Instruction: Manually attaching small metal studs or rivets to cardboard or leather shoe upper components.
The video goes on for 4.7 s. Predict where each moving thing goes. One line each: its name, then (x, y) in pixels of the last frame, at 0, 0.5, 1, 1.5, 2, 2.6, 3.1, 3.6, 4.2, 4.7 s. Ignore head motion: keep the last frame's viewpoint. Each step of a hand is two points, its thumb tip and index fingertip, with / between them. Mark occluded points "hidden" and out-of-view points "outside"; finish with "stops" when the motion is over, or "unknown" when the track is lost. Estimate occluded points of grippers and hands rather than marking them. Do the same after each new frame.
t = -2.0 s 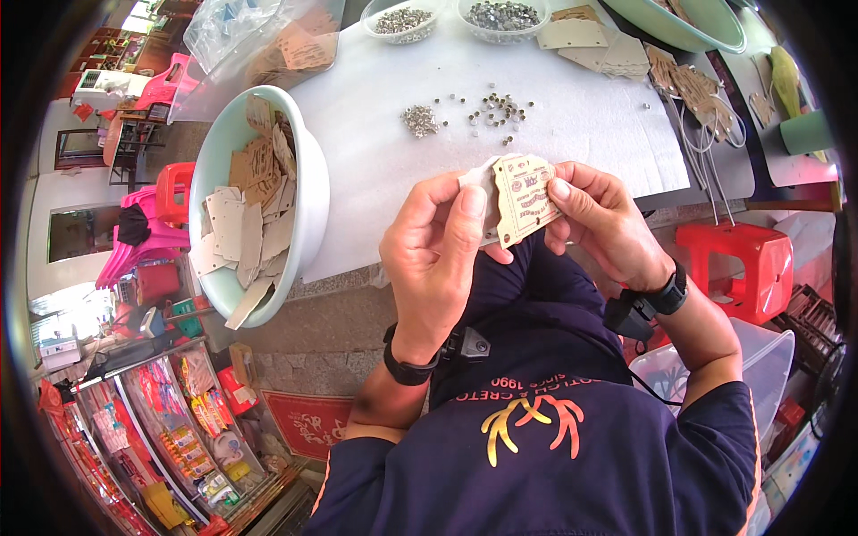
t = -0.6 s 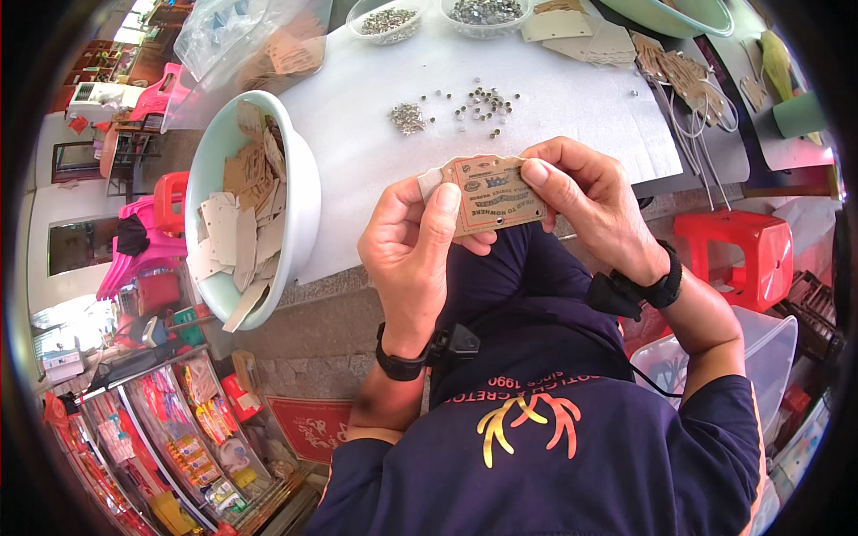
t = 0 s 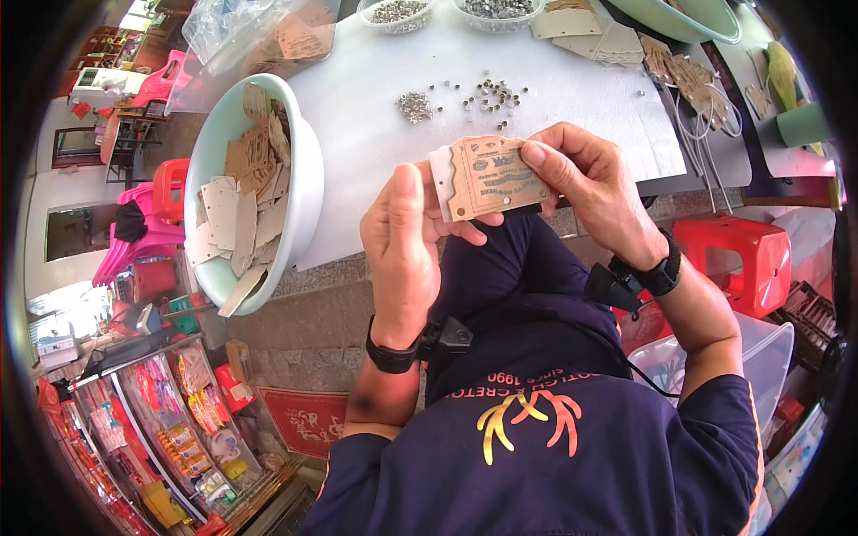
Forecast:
brown printed tag with white backing: (488, 177) (492, 178) (493, 174) (481, 173) (474, 177) (457, 208) (467, 210) stops
left hand: (403, 168)/(455, 155) (398, 166)/(465, 155) (409, 167)/(463, 151) (435, 169)/(451, 150) (440, 176)/(441, 155) (423, 198)/(431, 185) (442, 201)/(449, 189) stops

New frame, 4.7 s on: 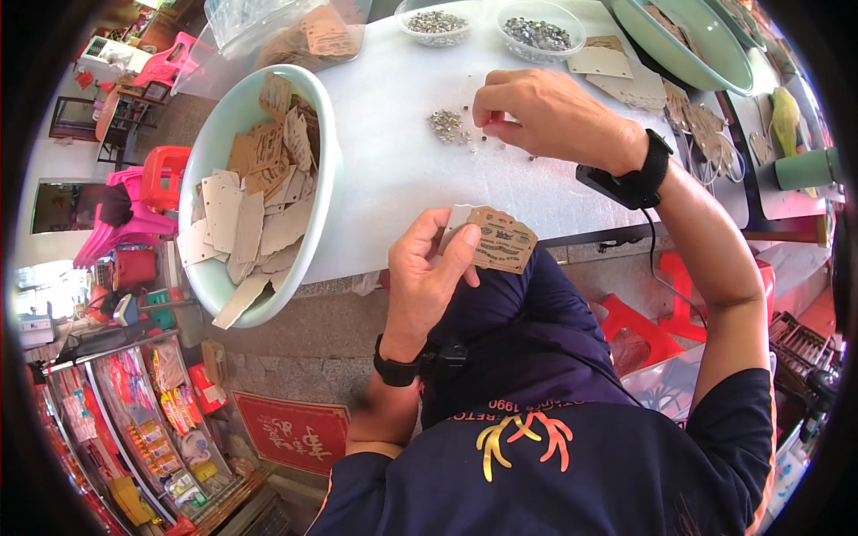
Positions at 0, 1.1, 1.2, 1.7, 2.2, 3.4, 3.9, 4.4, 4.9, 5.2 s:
brown printed tag with white backing: (492, 239) (491, 232) (493, 229) (495, 230) (496, 230) (537, 246) (531, 239) (508, 219) (502, 234) (497, 232)
left hand: (471, 231)/(477, 213) (460, 223)/(466, 204) (462, 221)/(465, 202) (465, 221)/(469, 201) (467, 221)/(470, 201) (520, 231)/(519, 221) (514, 223)/(511, 213) (501, 209)/(496, 192) (487, 216)/(485, 201) (481, 212)/(481, 197)
right hand: (494, 124)/(498, 121) (491, 170)/(498, 161) (496, 172)/(500, 162) (493, 171)/(500, 162) (499, 166)/(505, 162) (534, 209)/(529, 213) (538, 212)/(527, 209) (524, 205)/(507, 198) (510, 207)/(506, 197) (506, 136)/(503, 130)

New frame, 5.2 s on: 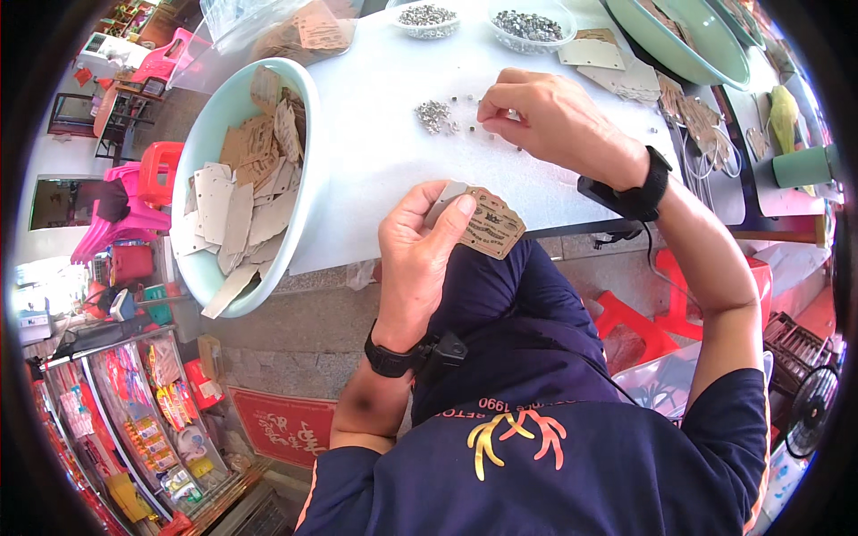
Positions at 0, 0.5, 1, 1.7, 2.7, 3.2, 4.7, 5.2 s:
brown printed tag with white backing: (483, 221) (486, 218) (481, 205) (481, 205) (481, 203) (483, 203) (473, 202) (438, 218)
silver rivet cap: hidden hidden (482, 176) (489, 178) hidden hidden (453, 170) (412, 193)
left hand: (466, 201)/(467, 186) (468, 197)/(467, 184) (468, 186)/(464, 173) (479, 186)/(471, 175) (487, 193)/(483, 184) (493, 197)/(482, 184) (461, 191)/(463, 171) (432, 212)/(432, 189)
right hand: (493, 126)/(491, 119) (475, 121)/(482, 115) (500, 185)/(505, 179) (508, 182)/(517, 175) (508, 184)/(508, 174) (513, 187)/(511, 178) (516, 197)/(513, 200) (487, 133)/(486, 129)

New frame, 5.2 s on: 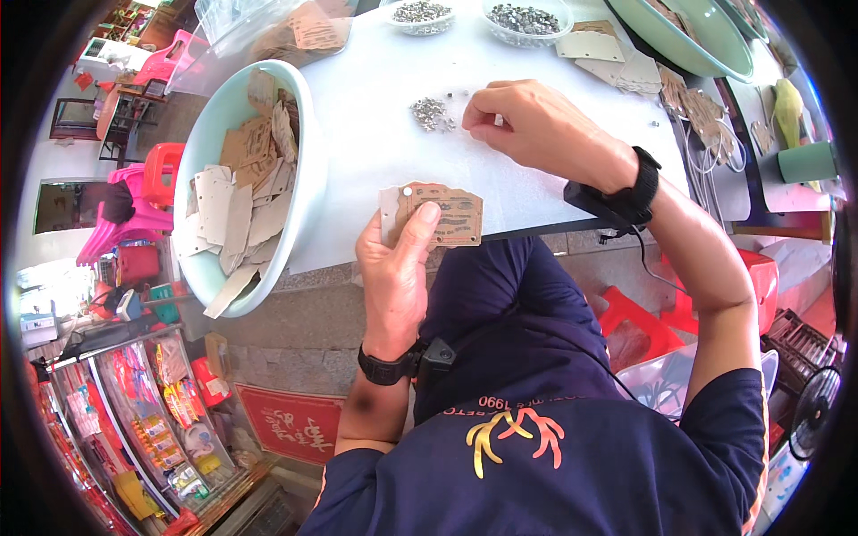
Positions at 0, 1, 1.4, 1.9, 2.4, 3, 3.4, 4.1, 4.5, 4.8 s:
brown printed tag with white backing: (434, 216) (441, 209) (474, 215) (482, 216) (479, 211) (479, 205) (476, 193) (486, 209) (482, 205) (471, 200)
silver rivet cap: (408, 192) (416, 183) (452, 182) (461, 182) (459, 179) (464, 177) (455, 164) (465, 182) (460, 176) (449, 169)
left hand: (428, 210)/(428, 187) (437, 203)/(444, 183) (471, 208)/(471, 183) (480, 210)/(476, 183) (478, 203)/(475, 179) (482, 197)/(479, 175) (474, 186)/(470, 162) (485, 205)/(478, 183) (480, 199)/(474, 178) (471, 192)/(463, 167)
right hand: (483, 129)/(483, 125) (484, 142)/(492, 140) (490, 190)/(491, 197) (506, 187)/(504, 200) (512, 208)/(501, 202) (510, 200)/(501, 187) (505, 168)/(498, 175) (515, 173)/(502, 199) (511, 176)/(501, 198) (508, 191)/(493, 189)

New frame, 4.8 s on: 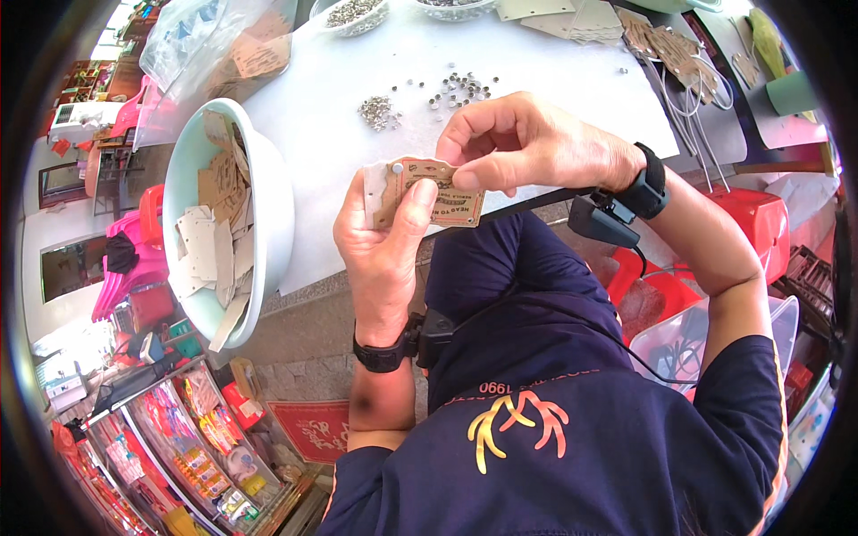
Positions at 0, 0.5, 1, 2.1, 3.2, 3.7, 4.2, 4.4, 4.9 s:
brown printed tag with white backing: (426, 194) (424, 187) (419, 190) (435, 268) (414, 224) (411, 220) (408, 210) (409, 206) (418, 194)
silver rivet cap: (397, 167) (402, 164) (394, 165) hidden (394, 203) (388, 198) (383, 183) (385, 178) (400, 165)
left hand: (424, 186)/(413, 162) (428, 179)/(415, 159) (420, 185)/(391, 143) (473, 267)/(456, 244) (425, 220)/(419, 199) (415, 213)/(411, 189) (414, 200)/(409, 175) (416, 196)/(411, 171) (429, 182)/(418, 157)
right hand: (461, 178)/(451, 178) (458, 174)/(456, 163) (456, 171)/(455, 165) (495, 243)/(495, 217) (508, 140)/(505, 131) (485, 119)/(487, 114) (489, 146)/(500, 141) (494, 150)/(506, 142) (468, 166)/(471, 161)

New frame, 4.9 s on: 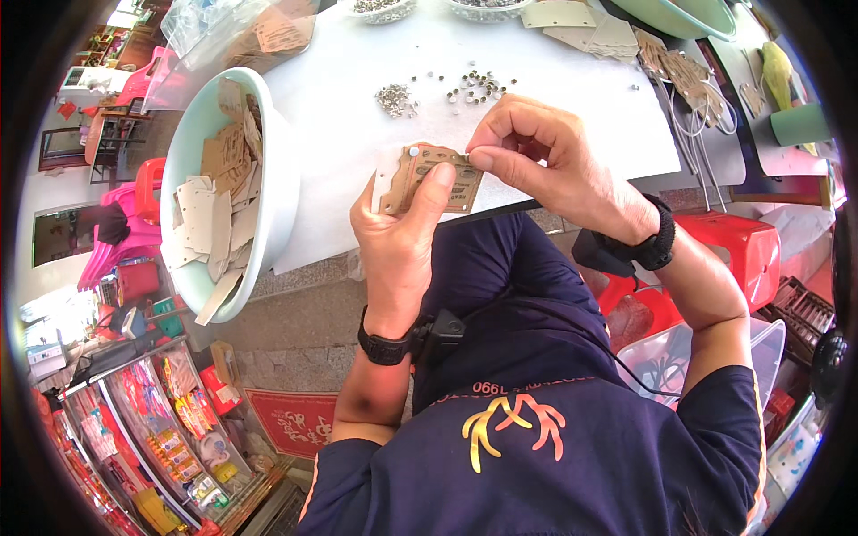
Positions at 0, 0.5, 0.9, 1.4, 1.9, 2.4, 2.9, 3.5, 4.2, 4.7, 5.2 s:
brown printed tag with white backing: (429, 181) (435, 178) (437, 182) (439, 186) (451, 190) (429, 187) (407, 176) (373, 189) stops
silver rivet cap: (414, 151) (428, 146) (435, 153) (436, 157) (451, 165) (406, 154) (383, 139) (348, 164) stops
silver rivet cap: (468, 153) (468, 156) hidden hidden hidden (452, 163) (430, 147) (387, 167) stops
left hand: (442, 170)/(432, 145) (456, 167)/(447, 144) (458, 168)/(453, 159) (459, 174)/(450, 162) (473, 188)/(457, 162) (443, 180)/(429, 153) (410, 173)/(399, 140) (399, 202)/(388, 175) stops
right hand: (481, 158)/(483, 155) (482, 165)/(482, 155) (482, 166)/(481, 160) (482, 169)/(479, 152) (489, 177)/(489, 171) (483, 157)/(474, 174) (464, 165)/(467, 182) (441, 120)/(445, 116) (414, 108)/(421, 101) (423, 109)/(430, 96) (471, 134)/(466, 131)

